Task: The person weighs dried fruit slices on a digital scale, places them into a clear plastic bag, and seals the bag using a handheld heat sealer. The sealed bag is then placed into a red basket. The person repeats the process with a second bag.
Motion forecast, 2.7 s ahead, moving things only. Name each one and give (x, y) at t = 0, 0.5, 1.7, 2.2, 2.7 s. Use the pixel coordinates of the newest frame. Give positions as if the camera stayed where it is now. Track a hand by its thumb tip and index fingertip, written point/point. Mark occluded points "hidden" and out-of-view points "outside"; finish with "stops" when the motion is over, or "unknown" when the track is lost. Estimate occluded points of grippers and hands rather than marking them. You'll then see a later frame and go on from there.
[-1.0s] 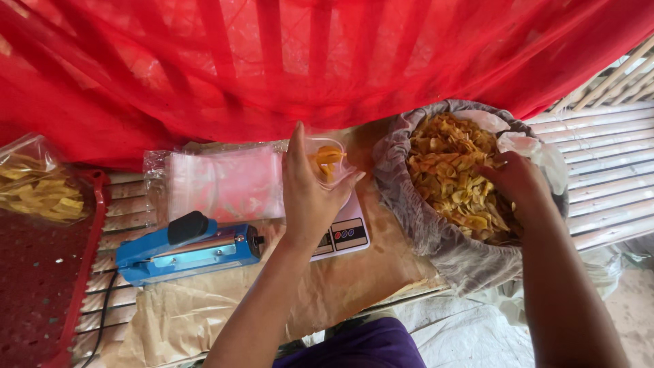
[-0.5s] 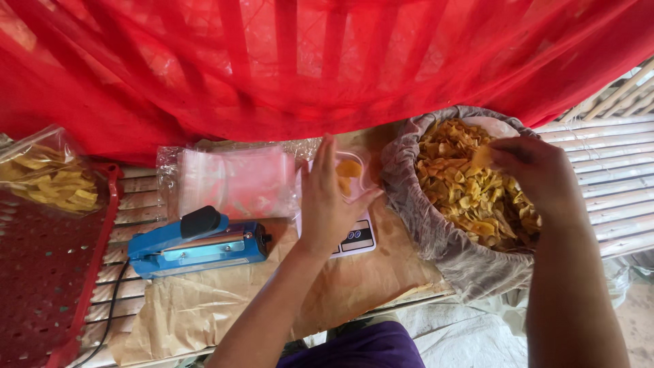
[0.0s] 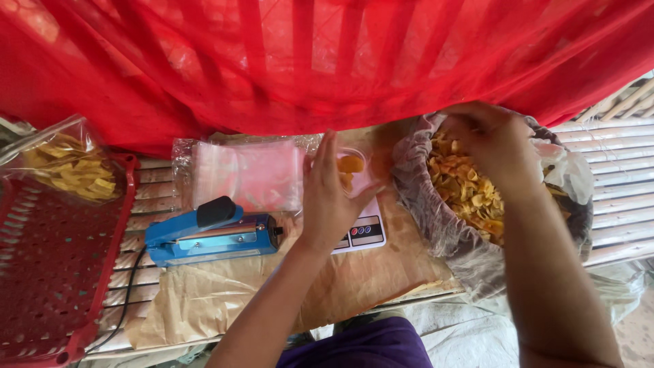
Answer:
small clear plastic bag with fruit slices: (350, 169) (356, 168) (360, 171) (382, 178) (370, 172)
left hand: (381, 187)/(331, 133) (386, 188)/(340, 133) (389, 189)/(342, 135) (411, 200)/(368, 142) (399, 197)/(355, 139)
right hand: (451, 125)/(449, 110) (495, 164)/(496, 158) (497, 171)/(494, 162) (423, 166)/(415, 140) (483, 169)/(488, 164)

